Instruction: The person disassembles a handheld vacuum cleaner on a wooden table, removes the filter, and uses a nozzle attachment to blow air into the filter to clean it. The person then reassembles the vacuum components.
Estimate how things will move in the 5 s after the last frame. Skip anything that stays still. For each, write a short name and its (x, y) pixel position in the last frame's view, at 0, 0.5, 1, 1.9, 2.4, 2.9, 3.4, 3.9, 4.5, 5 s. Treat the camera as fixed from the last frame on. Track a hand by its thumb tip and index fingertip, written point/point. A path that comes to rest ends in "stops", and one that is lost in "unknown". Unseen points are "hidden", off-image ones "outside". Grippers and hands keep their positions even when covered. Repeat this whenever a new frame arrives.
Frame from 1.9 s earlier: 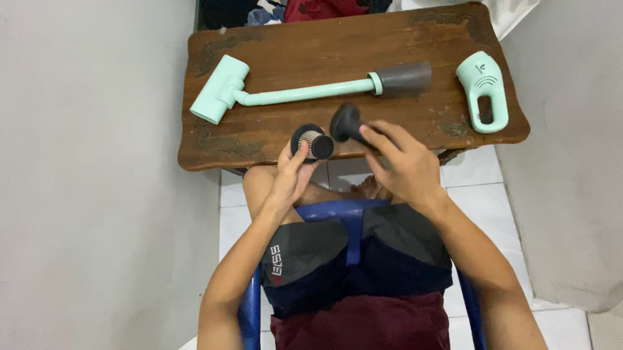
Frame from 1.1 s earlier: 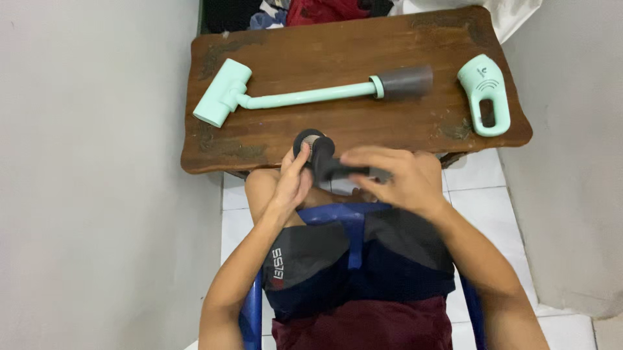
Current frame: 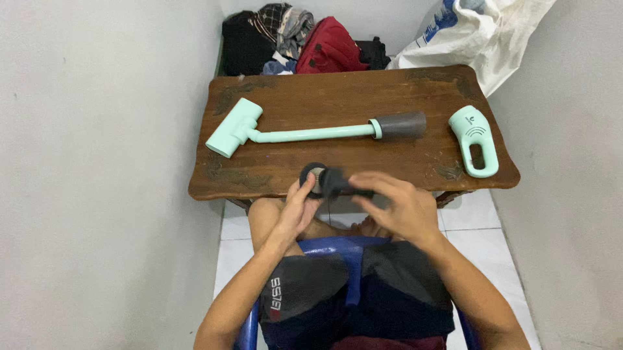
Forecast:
black brush nozzle attachment: (346, 186) (353, 169) (349, 180) (346, 196) (336, 212) (343, 199) (355, 174) (372, 162) (373, 162) (352, 186)
left hand: (309, 175)/(322, 171) (312, 176)/(325, 171) (311, 176)/(323, 172) (312, 176)/(323, 172) (312, 176)/(324, 172) (314, 179)/(325, 173) (310, 182)/(313, 162) (316, 195)/(319, 163) (316, 194)/(319, 164) (307, 189)/(322, 164)
right hand: (351, 203)/(348, 183) (369, 187)/(366, 167) (361, 198)/(355, 178) (358, 206)/(351, 181) (355, 225)/(343, 202) (357, 211)/(352, 189) (368, 190)/(367, 166) (383, 177)/(384, 154) (383, 176)/(384, 153) (366, 202)/(363, 178)

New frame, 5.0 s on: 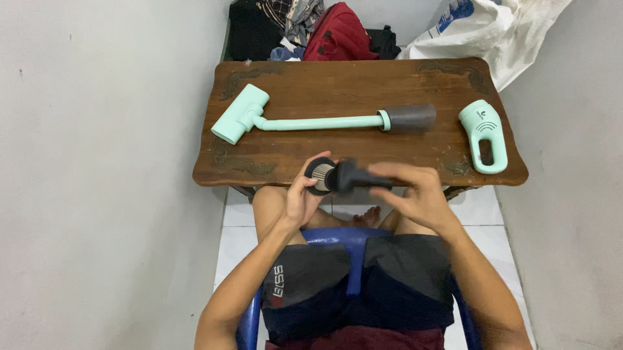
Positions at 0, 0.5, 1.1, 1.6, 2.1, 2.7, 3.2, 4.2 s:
pleated vacuum filter with black rim: (322, 176) (324, 177) (324, 178) (323, 177) (325, 176) (326, 181) (328, 178) (336, 181)
black brush nozzle attachment: (358, 178) (351, 190) (362, 162) (354, 177) (352, 188) (358, 184) (363, 175) (356, 198)
left hand: (312, 179)/(328, 154) (311, 177)/(325, 157) (311, 178)/(325, 162) (312, 179)/(326, 160) (325, 193)/(322, 152) (333, 197)/(327, 160) stops
right hand: (372, 195)/(370, 170) (367, 207)/(362, 184) (377, 181)/(375, 156) (368, 194)/(365, 169) (364, 204)/(359, 181) (372, 198)/(367, 176) (378, 188)/(375, 165) (371, 211)/(359, 191)

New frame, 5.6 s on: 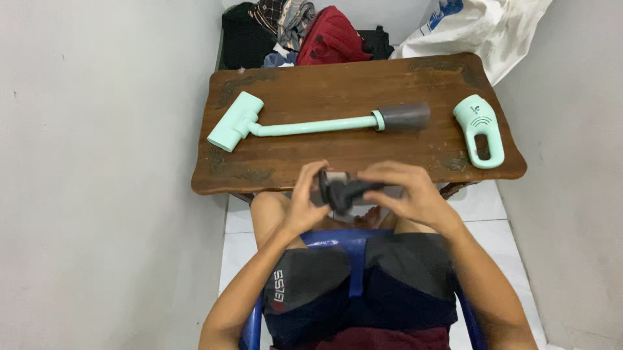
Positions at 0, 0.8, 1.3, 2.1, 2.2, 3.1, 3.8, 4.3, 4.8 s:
pleated vacuum filter with black rim: (333, 183) (327, 187) (333, 185) (334, 187) (335, 187) (328, 185) (319, 178) (312, 176) (308, 170)
black brush nozzle attachment: (350, 192) (354, 184) (365, 174) (372, 165) (372, 163) (367, 163) (361, 170) (354, 179) (343, 187)
left hand: (337, 200)/(327, 162) (340, 202)/(331, 162) (341, 199)/(327, 162) (341, 202)/(330, 170) (342, 203)/(331, 172) (340, 198)/(321, 166) (313, 180)/(326, 170) (301, 177)/(322, 172) (301, 175)/(312, 167)
right hand: (368, 199)/(361, 177) (364, 202)/(362, 180) (377, 189)/(376, 170) (384, 175)/(386, 158) (383, 171)/(386, 154) (381, 177)/(385, 159) (369, 190)/(376, 172) (363, 197)/(372, 181) (358, 206)/(363, 190)

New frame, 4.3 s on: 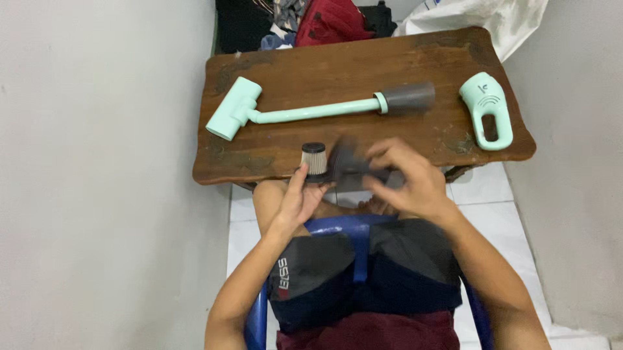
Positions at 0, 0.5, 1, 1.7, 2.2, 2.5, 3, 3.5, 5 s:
pleated vacuum filter with black rim: (314, 162) (311, 156) (311, 160) (318, 172) (318, 175) (325, 172) (317, 170) stops
black brush nozzle attachment: (356, 165) (346, 173) (344, 173) (343, 171) (342, 171) (340, 186) (340, 174) (339, 173) (345, 185)
left hand: (303, 164)/(324, 158) (304, 161)/(314, 154) (305, 160)/(316, 159) (303, 157)/(321, 157) (306, 158)/(325, 158) (309, 158)/(326, 157) (311, 161)/(325, 156) (309, 160)/(324, 157) (304, 164)/(309, 154)
right hand: (366, 183)/(376, 167) (361, 192)/(367, 176) (353, 193)/(359, 175) (353, 192)/(357, 176) (352, 191)/(359, 173) (352, 199)/(353, 185) (351, 193)/(361, 177) (350, 193)/(359, 178) (349, 199)/(360, 186)

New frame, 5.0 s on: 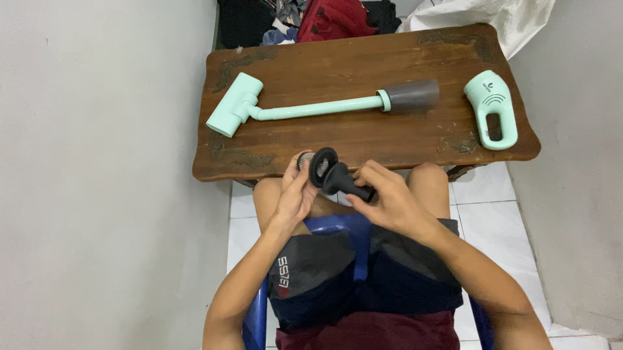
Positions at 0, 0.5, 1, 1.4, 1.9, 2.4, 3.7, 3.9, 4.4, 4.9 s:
pleated vacuum filter with black rim: (318, 166) (318, 164) (315, 164) (313, 165) (318, 169) (306, 164) (311, 167) (320, 169) (303, 163) (311, 166)
black brush nozzle attachment: (347, 184) (357, 170) (348, 169) (347, 175) (343, 166) (358, 160) (340, 176) (342, 179) (339, 169) (356, 159)
left hand: (305, 162)/(310, 152) (304, 160)/(311, 151) (302, 162)/(306, 149) (317, 170)/(304, 151) (302, 159)/(314, 155) (312, 175)/(294, 146) (315, 171)/(304, 151) (306, 164)/(313, 157) (307, 168)/(298, 147) (315, 174)/(302, 147)
right hand: (350, 198)/(361, 185) (368, 187)/(376, 173) (352, 187)/(365, 179) (362, 170)/(351, 170) (364, 183)/(348, 170) (374, 156)/(358, 163) (341, 189)/(344, 165) (364, 197)/(340, 183) (344, 185)/(341, 164) (362, 165)/(362, 163)

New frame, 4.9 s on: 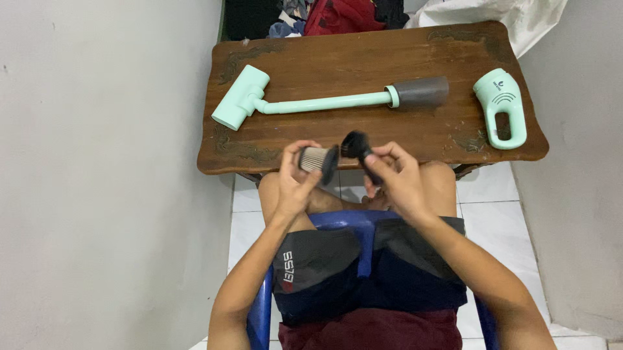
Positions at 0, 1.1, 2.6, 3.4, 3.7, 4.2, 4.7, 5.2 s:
pleated vacuum filter with black rim: (317, 161) (316, 163) (320, 175) (329, 174) (328, 174) (310, 168) (328, 171) (314, 163)
black brush nozzle attachment: (362, 155) (344, 183) (365, 171) (358, 172) (352, 168) (363, 163) (366, 163) (345, 175)
left hand: (321, 170)/(308, 142) (323, 175)/(309, 147) (328, 193)/(314, 160) (313, 162)/(334, 165) (316, 165)/(329, 161) (323, 183)/(306, 155) (314, 161)/(328, 163) (309, 165)/(309, 149)
right hand: (369, 161)/(369, 159) (345, 191)/(350, 186) (376, 159)/(374, 169) (377, 186)/(356, 175) (369, 183)/(352, 167) (369, 159)/(367, 163) (384, 179)/(362, 170) (345, 183)/(352, 169)

